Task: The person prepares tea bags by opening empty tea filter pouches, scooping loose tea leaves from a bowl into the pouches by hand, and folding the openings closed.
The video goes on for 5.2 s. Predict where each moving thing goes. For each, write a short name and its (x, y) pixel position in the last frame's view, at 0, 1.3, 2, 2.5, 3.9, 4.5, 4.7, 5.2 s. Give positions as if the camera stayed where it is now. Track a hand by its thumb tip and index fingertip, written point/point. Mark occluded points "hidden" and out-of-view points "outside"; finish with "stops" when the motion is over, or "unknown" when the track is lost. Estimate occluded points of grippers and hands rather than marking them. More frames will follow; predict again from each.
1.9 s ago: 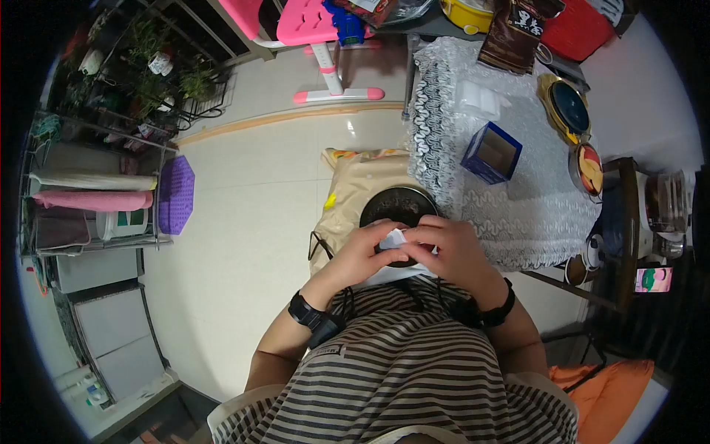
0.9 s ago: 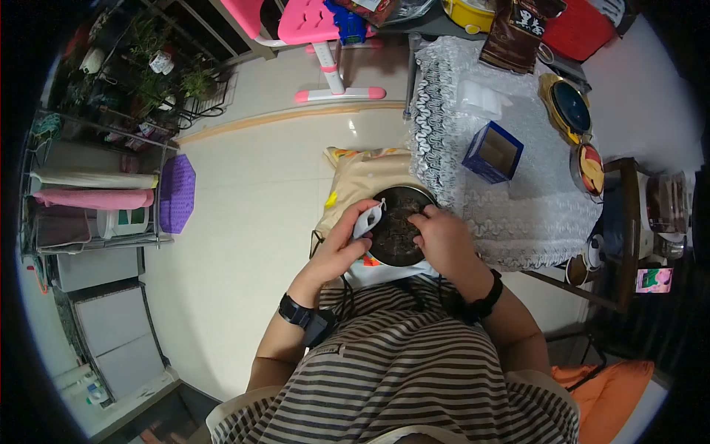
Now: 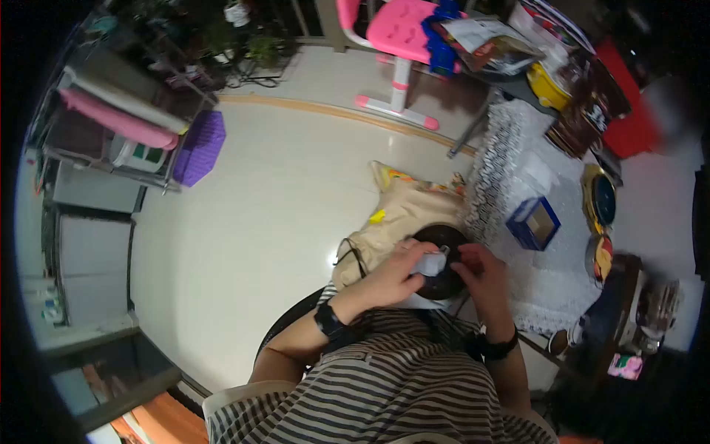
white drawstring tea filter pouch: (430, 264) (439, 272) (435, 267) (423, 252) (439, 264) (444, 270) (440, 277) (442, 276)
left hand: (416, 278)/(435, 249) (430, 286)/(446, 264) (438, 276)/(447, 261) (428, 267)/(436, 238) (437, 274)/(447, 254) (440, 269)/(441, 263) (445, 269)/(447, 263) (446, 259)/(450, 259)
right hand: (456, 265)/(461, 253) (462, 283)/(461, 275) (467, 276)/(468, 263) (441, 270)/(441, 260) (466, 272)/(466, 264) (461, 274)/(464, 268) (457, 277)/(460, 269) (454, 280)/(458, 271)

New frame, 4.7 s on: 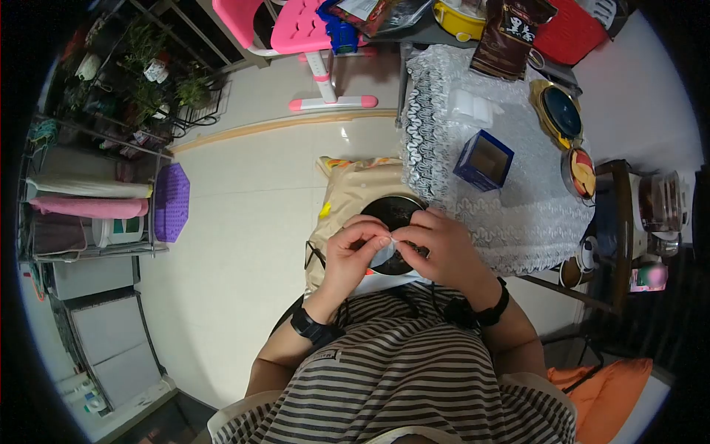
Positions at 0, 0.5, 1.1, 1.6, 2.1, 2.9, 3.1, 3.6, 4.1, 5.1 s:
white drawstring tea filter pouch: (384, 252) (387, 250) (385, 242) (381, 249) (400, 261) (397, 236) (389, 230) (393, 244) (408, 252) (390, 231)
left hand: (388, 242)/(387, 236) (387, 231)/(392, 230) (380, 229)/(383, 216) (392, 244)/(397, 229) (397, 243)/(401, 237) (390, 238)/(390, 237) (377, 228)/(377, 225) (366, 221)/(369, 223) (397, 241)/(400, 234) (375, 239)/(373, 233)
right hand: (401, 247)/(400, 237) (400, 251)/(401, 240) (402, 241)/(406, 233) (413, 220)/(416, 216) (404, 216)/(406, 212) (403, 227)/(402, 227) (401, 228)/(400, 231) (407, 219)/(403, 221) (397, 220)/(406, 211) (400, 255)/(401, 248)

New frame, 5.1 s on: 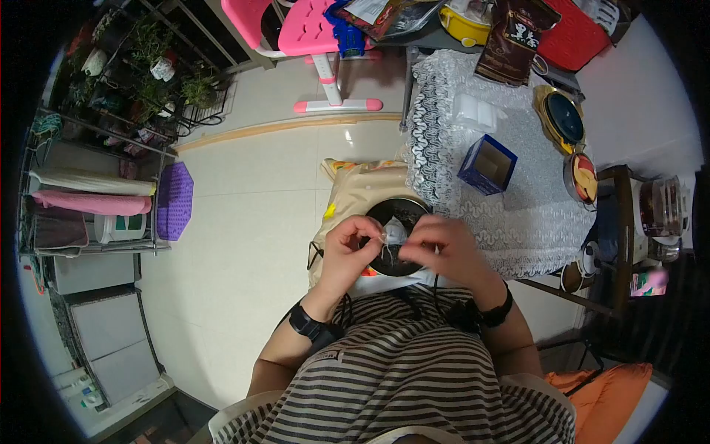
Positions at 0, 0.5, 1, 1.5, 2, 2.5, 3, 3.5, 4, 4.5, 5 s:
white drawstring tea filter pouch: (395, 232) (397, 257) (395, 250) (398, 248) (406, 258) (398, 255) (394, 232) (395, 259) (388, 250) (391, 230) (410, 82)
left hand: (380, 240)/(379, 234) (383, 241)/(383, 231) (378, 235)/(375, 229) (376, 226)/(378, 226) (397, 246)/(401, 240) (389, 240)/(393, 239) (388, 244)/(385, 241) (384, 241)/(380, 241) (382, 236)/(378, 233) (376, 221)/(373, 220) (380, 178)/(375, 158)
right hand: (404, 255)/(406, 249) (396, 238)/(396, 233) (406, 240)/(406, 238) (410, 240)/(410, 238) (404, 244)/(402, 235) (405, 245)/(401, 238) (405, 247)/(405, 243) (394, 240)/(390, 232) (400, 238)/(399, 237) (404, 230)/(405, 218) (434, 66)/(431, 74)

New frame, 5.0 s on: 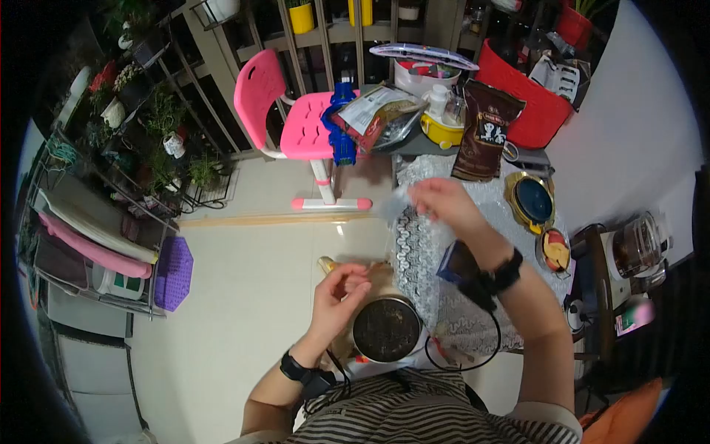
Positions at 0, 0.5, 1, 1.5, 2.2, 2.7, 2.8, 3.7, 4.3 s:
stack of white tea filter pouches: (451, 215) (451, 215) (451, 215) (451, 215) (442, 212) (437, 231) (436, 234) (432, 244) (434, 240)
left hand: (369, 286)/(366, 270) (329, 297)/(328, 290) (326, 294)/(327, 289) (360, 280)/(361, 274) (445, 235)/(442, 191) (440, 249)/(436, 212) (438, 253)/(436, 216) (433, 261)/(434, 224) (430, 259)/(430, 222)
right hand: (411, 191)/(410, 197) (411, 127)/(410, 130) (436, 138)/(440, 141) (475, 227)/(484, 231) (463, 215)/(461, 216) (458, 230)/(461, 226) (455, 231)/(456, 228) (453, 245)/(452, 237) (467, 237)/(464, 235)

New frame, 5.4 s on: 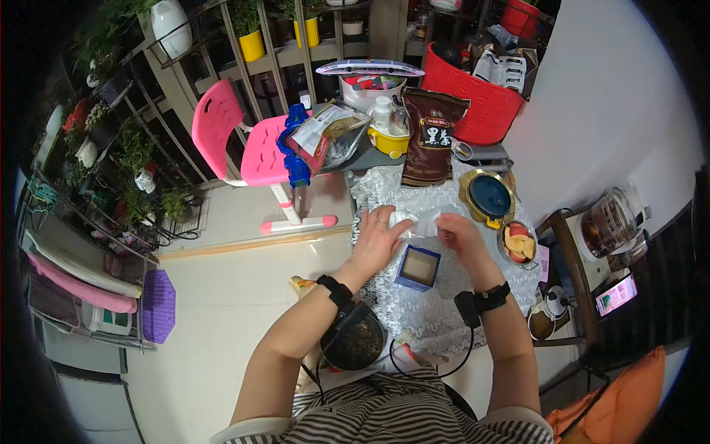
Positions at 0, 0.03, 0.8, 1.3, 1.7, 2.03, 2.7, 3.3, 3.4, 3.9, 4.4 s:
stack of white tea filter pouches: (401, 221) (400, 221) (396, 235) stops
white drawstring tea filter pouch: (427, 223) (430, 221) (355, 304) (340, 304) (343, 312) (343, 327) (338, 323) (341, 332) stops
left hand: (398, 242)/(412, 222) (398, 241)/(412, 221) (350, 304)/(346, 298) (337, 317)/(334, 315) (339, 328)/(330, 311) (353, 342)/(345, 312) (342, 333)/(342, 331) (335, 330)/(333, 326) (335, 330)/(334, 327) (334, 331)/(335, 328) (351, 351)/(347, 320)
right hand: (439, 220)/(436, 220) (443, 218)/(440, 218) (355, 296)/(353, 296) (339, 320)/(346, 318) (347, 319)/(353, 311) (349, 324)/(358, 314) (348, 332)/(356, 321) (346, 331)/(349, 324) (346, 334)/(345, 328) (346, 344)/(344, 333) (351, 342)/(347, 336)

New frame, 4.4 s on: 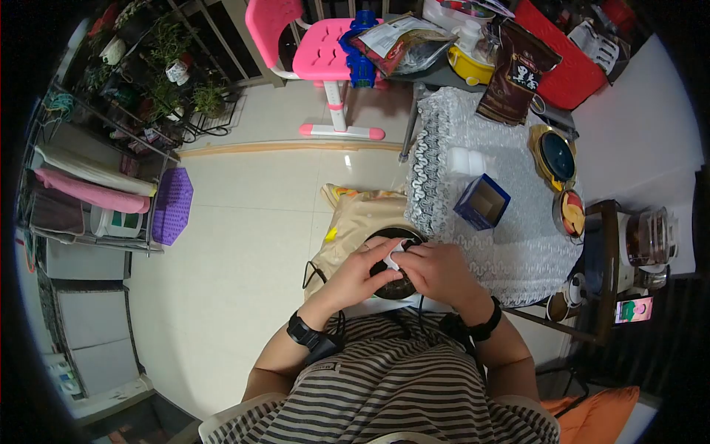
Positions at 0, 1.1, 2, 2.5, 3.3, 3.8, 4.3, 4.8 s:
white drawstring tea filter pouch: (394, 256) (369, 255) (379, 254) (390, 255) stops
left hand: (399, 278)/(403, 240) (374, 265)/(377, 242) (382, 264)/(382, 241) (385, 266)/(389, 244) (388, 268)/(392, 246) (388, 268)/(391, 246) (393, 268)/(393, 248) (395, 267)/(395, 250)
right hand: (404, 267)/(400, 259) (415, 259)/(412, 246) (398, 267)/(397, 254) (408, 265)/(408, 250) (410, 263)/(409, 251) (408, 263)/(410, 254) (410, 256)/(413, 250) (411, 255)/(415, 249)

